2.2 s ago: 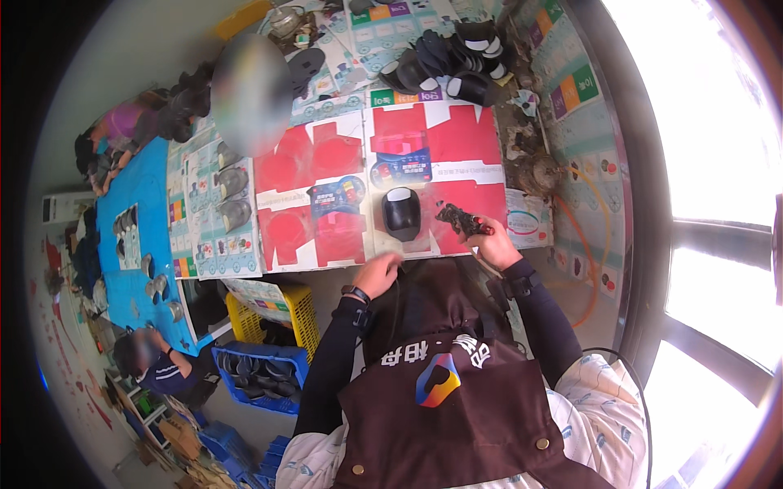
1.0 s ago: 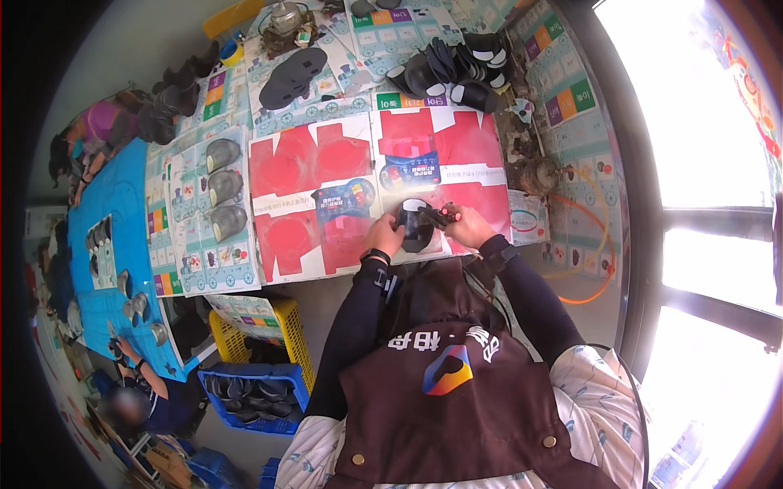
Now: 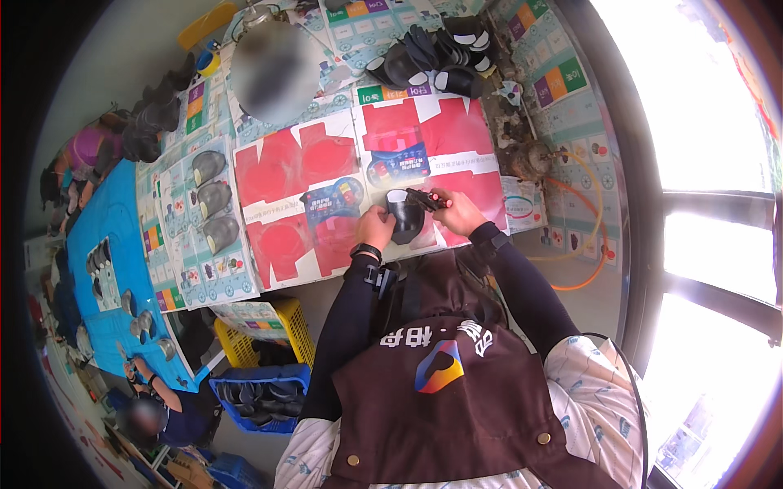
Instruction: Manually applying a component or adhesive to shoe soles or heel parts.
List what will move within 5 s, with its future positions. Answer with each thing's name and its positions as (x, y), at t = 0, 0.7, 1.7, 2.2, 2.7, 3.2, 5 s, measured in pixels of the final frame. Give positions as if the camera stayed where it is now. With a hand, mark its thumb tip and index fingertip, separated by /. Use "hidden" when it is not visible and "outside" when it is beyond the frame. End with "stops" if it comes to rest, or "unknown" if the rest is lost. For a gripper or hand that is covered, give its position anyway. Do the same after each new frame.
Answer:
black and red glue spray gun: (427, 199) (432, 193) (445, 202) (434, 213) (421, 200) (412, 193) (412, 229)
left hand: (390, 218)/(383, 214) (393, 218)/(389, 213) (393, 217)/(389, 212) (382, 220)/(376, 213) (342, 239)/(338, 232) (328, 262)/(326, 257) (373, 217)/(371, 215)
right hand: (436, 214)/(431, 201) (442, 208)/(438, 195) (455, 217)/(451, 206) (445, 225)/(438, 212) (429, 212)/(424, 200) (421, 208)/(418, 200) (426, 236)/(417, 225)

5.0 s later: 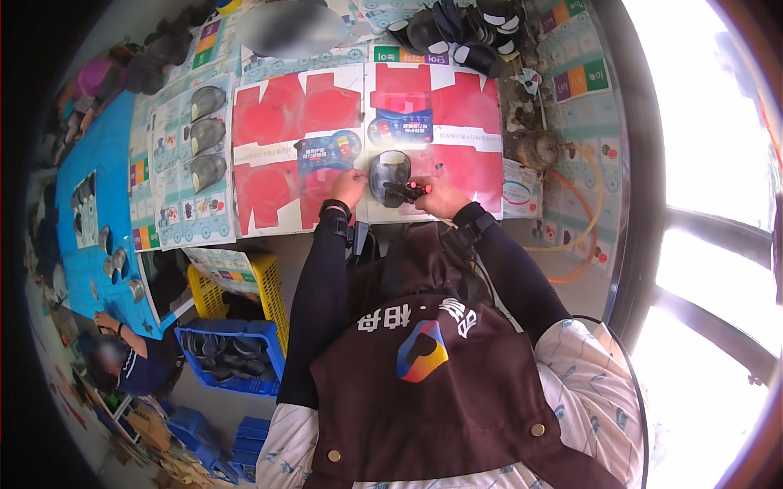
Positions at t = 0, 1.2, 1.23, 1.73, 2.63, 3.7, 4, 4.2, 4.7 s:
black and red glue spray gun: (405, 192) (437, 185) (439, 183) (455, 172) (466, 174) (474, 218) (448, 180) (435, 163) (461, 162)
black shoe piece with white patch: (389, 177) (405, 178) (405, 178) (402, 178) (221, 212) hidden hidden hidden hidden
black shoe piece with white patch: (426, 35) (426, 35) (426, 35) (426, 35) hidden (410, 65) (349, 166) (327, 202) (337, 179)
left hand: (366, 176)/(364, 174) (388, 176)/(382, 175) (388, 176)/(382, 175) (383, 174)/(376, 178) (231, 237)/(223, 236) (397, 66)/(392, 52) (332, 167)/(329, 159) (316, 205)/(313, 195) (328, 199)/(326, 173)
right hand: (419, 201)/(411, 189) (446, 195)/(440, 182) (448, 193)/(442, 180) (460, 191)/(456, 172) (468, 196)/(464, 180) (472, 233)/(477, 218) (450, 203)/(451, 184) (441, 191)/(437, 174) (462, 185)/(458, 176)

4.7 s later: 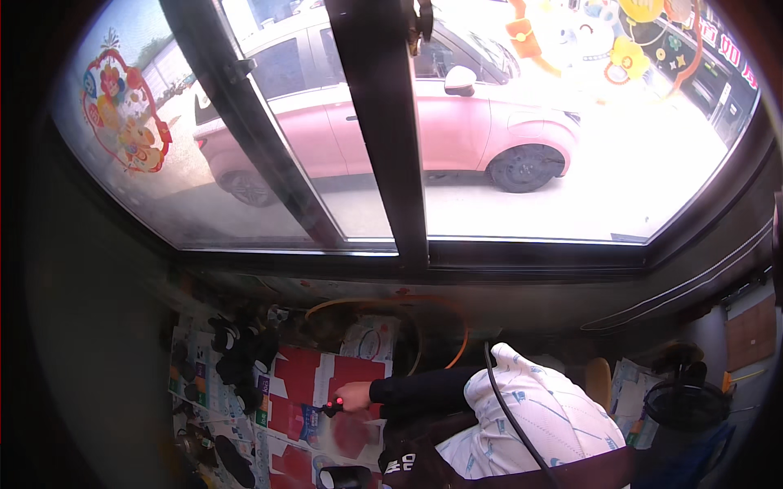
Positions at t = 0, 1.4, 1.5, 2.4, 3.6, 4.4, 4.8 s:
black and red glue spray gun: (330, 407) (351, 402) (350, 398) (329, 393) (332, 395) (344, 402) (368, 400)
black shoe piece with white patch: (345, 478) (345, 479) (347, 480) outside outside outside (350, 453)
left hand: (358, 488)/(339, 484) (351, 480)/(330, 483) (352, 481)/(332, 486) outside outside (356, 488)/(346, 486) (349, 453)/(343, 448)
right hand: (349, 409)/(344, 408) (362, 408)/(348, 409) (362, 404)/(348, 405) (338, 391)/(336, 394) (342, 393)/(340, 395) (360, 408)/(352, 403) (377, 402)/(370, 398)

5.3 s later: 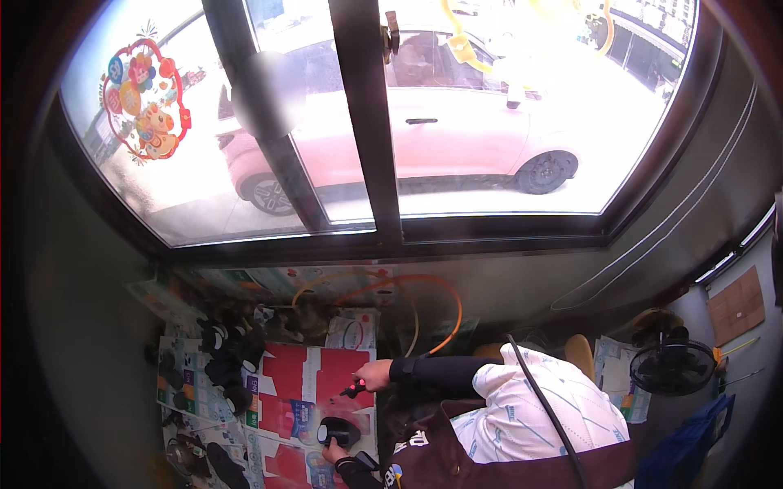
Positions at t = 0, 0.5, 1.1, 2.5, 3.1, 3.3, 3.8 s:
black and red glue spray gun: (354, 389) (348, 393) (346, 393) (320, 423) (309, 420) (315, 418) (317, 408)
left hand: (332, 436)/(331, 435) (332, 449)/(326, 453) (379, 461)/(384, 459) (343, 444)/(342, 444) (343, 443)/(341, 442) stops
right hand: (368, 389)/(362, 386) (363, 392)/(357, 390) (360, 392)/(356, 390) (330, 421)/(324, 419) (320, 418)/(315, 416) (322, 414)/(318, 412) (327, 406)/(325, 403)

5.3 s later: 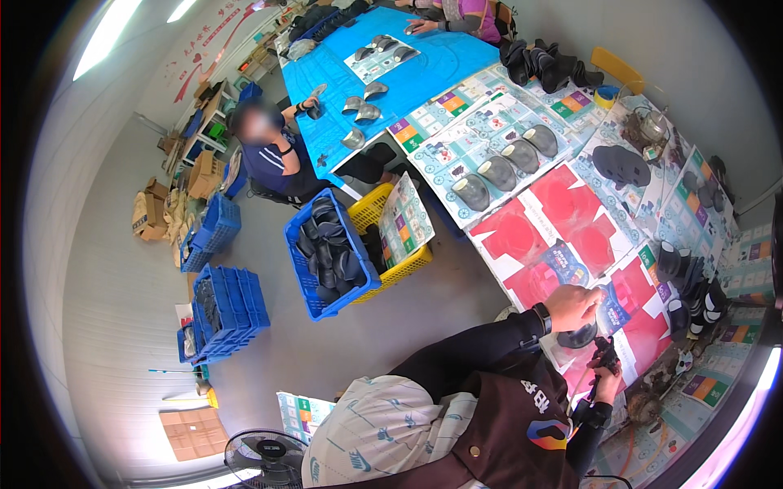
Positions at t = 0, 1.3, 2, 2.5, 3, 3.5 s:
black and red glue spray gun: (604, 356) (605, 362) (604, 359) (598, 371) (597, 358) (598, 362)
left hand: (594, 307)/(594, 300) (600, 305)/(602, 295) (601, 310)/(605, 305) (571, 311)/(575, 299) (549, 300)/(558, 288) (558, 307)/(564, 292)
right hand: (600, 372)/(600, 361) (600, 376)/(600, 366) (599, 373)/(599, 362) (588, 379)/(589, 374) (585, 371)/(590, 366) (585, 375)/(593, 366)

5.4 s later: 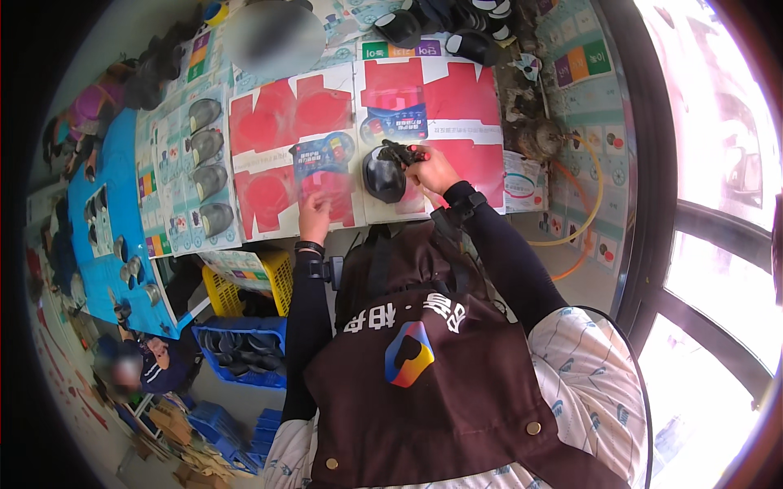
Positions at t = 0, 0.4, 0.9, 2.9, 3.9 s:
black and red glue spray gun: (401, 154) (398, 156) (399, 160) (414, 169) (441, 179)
left hand: (327, 199)/(326, 192) (325, 203)/(323, 195) (325, 201)/(324, 195) (495, 365)/(521, 302) (492, 218)/(493, 197)
right hand: (409, 171)/(407, 165) (409, 173)/(406, 169) (410, 179)/(408, 174) (421, 183)/(421, 179) (446, 197)/(445, 199)

